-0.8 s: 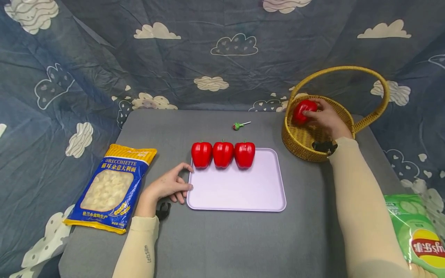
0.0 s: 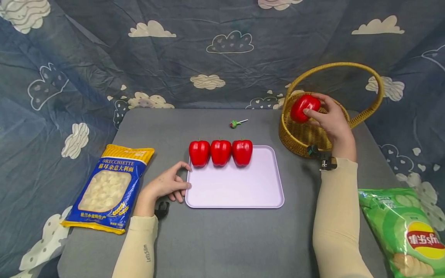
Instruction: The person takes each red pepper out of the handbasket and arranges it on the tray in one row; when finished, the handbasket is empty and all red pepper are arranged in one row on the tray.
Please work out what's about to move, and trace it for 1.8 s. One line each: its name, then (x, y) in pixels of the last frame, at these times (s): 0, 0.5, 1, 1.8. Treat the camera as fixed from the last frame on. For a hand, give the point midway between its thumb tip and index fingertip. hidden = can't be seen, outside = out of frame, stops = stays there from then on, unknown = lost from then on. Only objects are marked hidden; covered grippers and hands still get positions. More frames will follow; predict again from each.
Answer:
red bell pepper: (305, 108) (292, 123) (267, 145) (264, 152)
right hand: (313, 102) (301, 118) (273, 140) (269, 148)

